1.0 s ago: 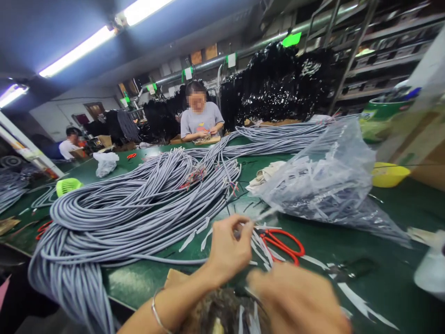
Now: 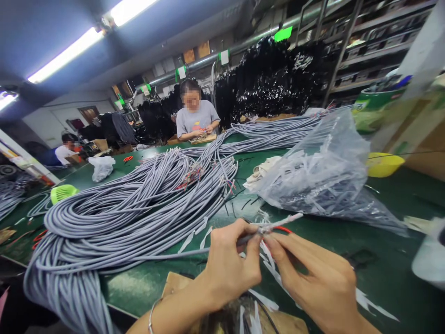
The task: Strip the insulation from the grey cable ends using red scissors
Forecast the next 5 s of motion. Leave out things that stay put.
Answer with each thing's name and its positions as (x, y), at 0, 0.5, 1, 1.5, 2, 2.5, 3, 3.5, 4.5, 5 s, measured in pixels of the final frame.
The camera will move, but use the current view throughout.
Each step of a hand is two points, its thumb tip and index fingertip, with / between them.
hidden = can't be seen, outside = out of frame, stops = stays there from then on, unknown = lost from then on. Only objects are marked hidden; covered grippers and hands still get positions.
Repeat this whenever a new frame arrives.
grey cable with stripped end: (250, 235) (239, 221) (249, 225) (252, 230) (243, 221) (251, 230) (252, 229) (242, 213) (236, 222) (245, 223)
left hand: (256, 236)/(260, 240) (244, 221)/(250, 227) (246, 220)/(254, 243) (252, 224)/(258, 246) (242, 215)/(250, 234) (252, 227)/(263, 232) (251, 227)/(259, 246) (241, 213)/(246, 221) (230, 205)/(239, 220) (251, 220)/(254, 222)
right hand: (271, 237)/(266, 242) (264, 262)/(255, 271) (271, 227)/(269, 233) (272, 231)/(268, 240) (269, 229)/(265, 233) (276, 230)/(271, 232) (271, 246)/(268, 256) (257, 230)/(263, 225) (261, 218)/(263, 225) (268, 228)/(264, 234)

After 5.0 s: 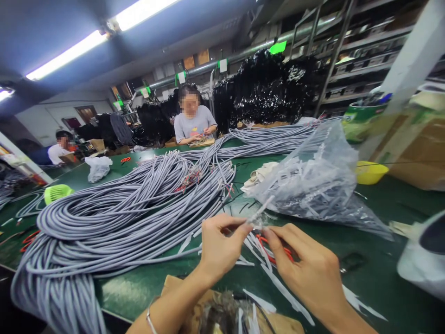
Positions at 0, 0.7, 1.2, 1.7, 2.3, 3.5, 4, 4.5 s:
grey cable with stripped end: (245, 225) (244, 221) (251, 228) (251, 225) (257, 228) (242, 232) (245, 222) (247, 227)
left hand: (250, 222)/(253, 225) (243, 218)/(253, 232) (250, 227)/(259, 238) (248, 228)/(259, 223) (250, 230)/(265, 227) (243, 209)/(252, 222) (253, 217)/(253, 224) (253, 226)/(257, 223)
right hand: (267, 230)/(263, 237) (274, 227)/(270, 233) (270, 227)/(267, 231) (270, 232)/(269, 232) (271, 231)/(270, 244) (257, 234)/(261, 247) (265, 226)/(260, 240) (266, 230)/(263, 250)

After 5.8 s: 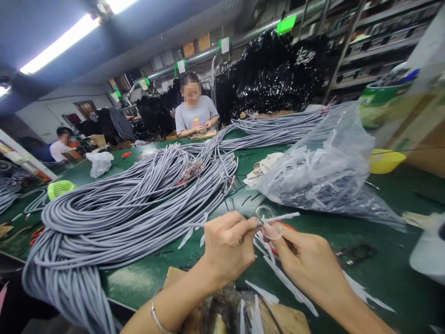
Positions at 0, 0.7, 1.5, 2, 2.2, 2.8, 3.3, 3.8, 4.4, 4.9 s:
grey cable with stripped end: (257, 224) (242, 216) (258, 220) (244, 212) (254, 217) (263, 223) (256, 230) (256, 218) (253, 221) (257, 224)
short thin black stick: hidden hidden (302, 220) (354, 205) (296, 216) (322, 238) (307, 219) hidden hidden hidden
left hand: (253, 222)/(260, 230) (242, 215)/(247, 222) (265, 217)/(263, 222) (259, 218)/(232, 221) (266, 220)/(242, 218) (273, 222)/(268, 222) (275, 225)/(270, 229) (262, 219)/(260, 209) (249, 222)/(259, 223) (253, 226)/(261, 228)
right hand: (269, 225)/(274, 250) (262, 240)/(266, 258) (273, 214)/(276, 216) (313, 191)/(321, 201) (282, 218)/(279, 189) (270, 223)/(275, 206) (269, 215)/(287, 205) (281, 221)/(281, 225) (292, 224)/(287, 227) (288, 225)/(283, 231)

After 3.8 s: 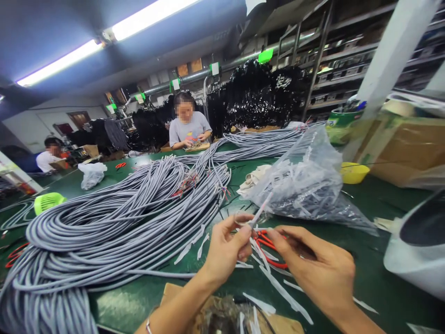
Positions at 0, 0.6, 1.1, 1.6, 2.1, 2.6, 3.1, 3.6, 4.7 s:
grey cable with stripped end: (251, 227) (249, 230) (253, 232) (258, 234) (258, 235) (262, 240) (259, 232) (245, 238) (242, 240)
left hand: (257, 228)/(255, 219) (246, 231)/(255, 232) (249, 235)/(256, 237) (251, 235)/(261, 240) (249, 244)/(272, 248) (267, 241)/(236, 250) (268, 231)/(263, 233) (252, 218)/(244, 220) (235, 214)/(237, 231)
right hand: (273, 229)/(274, 234) (283, 231)/(279, 234) (280, 233)/(276, 238) (265, 229)/(266, 246) (276, 221)/(278, 238) (319, 199)/(308, 207) (262, 234)/(268, 223) (262, 231)/(272, 219) (262, 232)/(264, 223)

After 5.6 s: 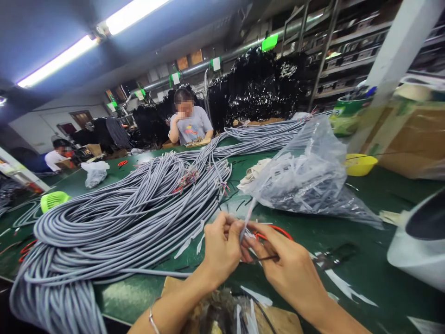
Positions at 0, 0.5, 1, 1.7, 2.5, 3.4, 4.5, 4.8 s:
grey cable with stripped end: (242, 234) (231, 236) (247, 225) (232, 234) (250, 229) (243, 228) (263, 248) (241, 232)
short thin black stick: (267, 258) (267, 275) (272, 237) (275, 246) (280, 262) hidden (305, 240) hidden
left hand: (245, 217)/(240, 230) (219, 196)/(220, 216) (252, 222)/(248, 212) (230, 210)/(247, 216) (253, 224)/(254, 229) (247, 224)/(254, 227) (266, 246)/(274, 251) (250, 224)/(257, 234)
right hand: (252, 235)/(243, 229) (250, 241)/(243, 249) (260, 223)/(252, 230) (287, 210)/(283, 219) (257, 230)/(249, 236) (290, 206)/(285, 213) (265, 222)/(281, 251) (267, 234)/(265, 251)

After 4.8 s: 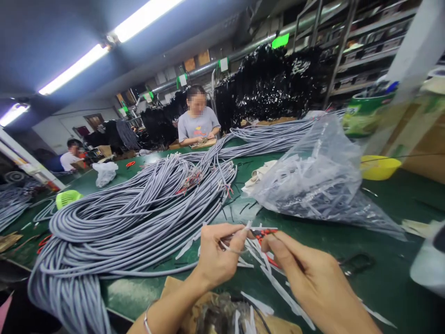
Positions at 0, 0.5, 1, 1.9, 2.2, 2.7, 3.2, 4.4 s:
grey cable with stripped end: (240, 236) (246, 237) (242, 236) (251, 241) (251, 240) (235, 225) (252, 247) (250, 241)
short thin black stick: hidden hidden hidden hidden (277, 229) (289, 230) (291, 219) hidden
left hand: (248, 228)/(256, 239) (251, 233)/(259, 243) (245, 230)/(254, 242) (255, 242)/(260, 253) (254, 238)/(260, 242) (237, 225)/(244, 215) (255, 251)/(266, 261) (250, 244)/(261, 257)
right hand: (265, 238)/(264, 256) (256, 246)/(256, 270) (257, 246)/(260, 273) (269, 237)/(262, 239) (258, 235)/(270, 253) (262, 230)/(277, 246) (268, 219)/(275, 230) (263, 228)/(267, 245)

